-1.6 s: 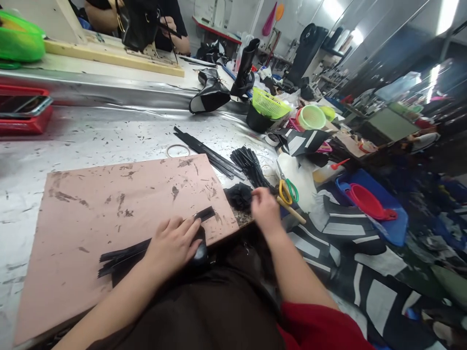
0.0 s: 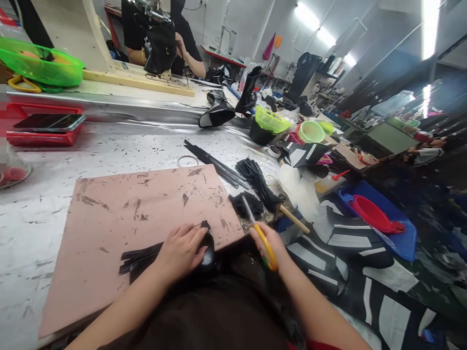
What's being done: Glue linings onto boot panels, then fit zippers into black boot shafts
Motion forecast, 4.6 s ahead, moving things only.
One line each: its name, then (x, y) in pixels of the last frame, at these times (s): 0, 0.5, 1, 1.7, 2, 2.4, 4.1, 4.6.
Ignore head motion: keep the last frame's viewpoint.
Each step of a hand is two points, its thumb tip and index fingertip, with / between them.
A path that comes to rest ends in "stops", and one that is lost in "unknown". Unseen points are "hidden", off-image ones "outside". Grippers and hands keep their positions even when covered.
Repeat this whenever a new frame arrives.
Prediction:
black leather boot shaft: (179, 266) (187, 260) (191, 258) (197, 263) (199, 266) (201, 278) (163, 236) (148, 235)
black zipper: (152, 254) (145, 255) (139, 259) (144, 259) (144, 260) (147, 267) hidden hidden
scissors with yellow and green handles: (263, 239) (285, 200) stops
left hand: (203, 243)/(207, 230) (201, 237)/(196, 221) (201, 232)/(200, 229) (206, 237)/(212, 230) (207, 239)/(213, 231) (211, 258)/(215, 252) (129, 280)/(125, 261) (132, 281)/(132, 264)
right hand: (249, 227)/(249, 227) (252, 194)/(253, 188) (252, 199)/(249, 197) (214, 226)/(210, 231) (214, 229)/(210, 232) (247, 250)/(247, 249) (199, 242)/(204, 236) (158, 249)/(148, 240)

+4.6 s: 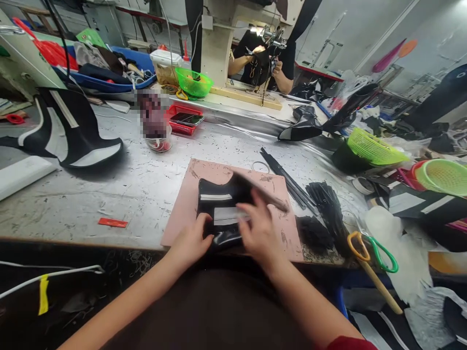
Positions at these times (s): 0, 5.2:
black leather boot shaft: (230, 206) (237, 215)
left hand: (209, 233)/(211, 222) (241, 246)/(242, 234)
right hand: (240, 219)/(234, 209) (246, 224)/(247, 215)

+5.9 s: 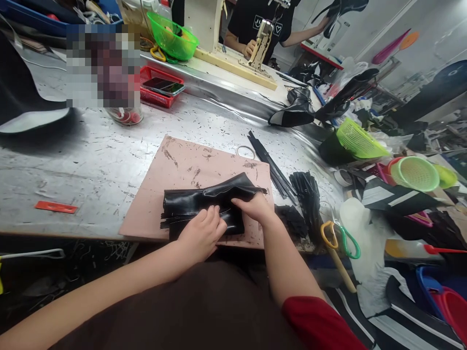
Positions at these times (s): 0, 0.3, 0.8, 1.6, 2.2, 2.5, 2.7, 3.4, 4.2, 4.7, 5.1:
black zipper: (186, 220) (186, 219) (187, 215) (185, 213) (193, 216) (193, 219) (194, 218) (198, 217) stops
thin silver marking pen: hidden hidden hidden hidden (273, 187) (272, 186) (275, 184) (222, 206) (213, 213) stops
left hand: (217, 245)/(219, 221) (224, 246)/(228, 217) (230, 249)/(230, 217) (243, 243)/(237, 210) (216, 256)/(224, 235) (202, 252)/(204, 232) (202, 252)/(203, 230) (194, 250)/(198, 226) stops

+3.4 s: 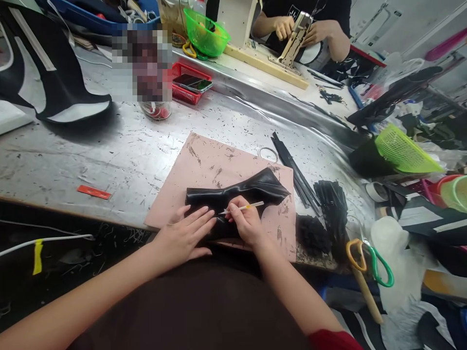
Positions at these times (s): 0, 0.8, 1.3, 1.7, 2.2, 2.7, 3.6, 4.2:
thin silver marking pen: (244, 207) (234, 213) (234, 214) (237, 213) stops
right hand: (231, 204)/(228, 212) (224, 210)/(222, 217) (223, 211)/(221, 218) (225, 211)/(223, 218) stops

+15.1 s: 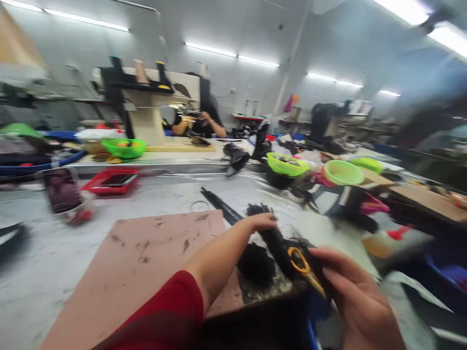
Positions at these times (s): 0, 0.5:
black zipper: (315, 267) (142, 325)
left hand: (280, 224)/(278, 220) (119, 284)/(145, 296)
right hand: (323, 266)/(307, 251) (180, 305)/(171, 314)

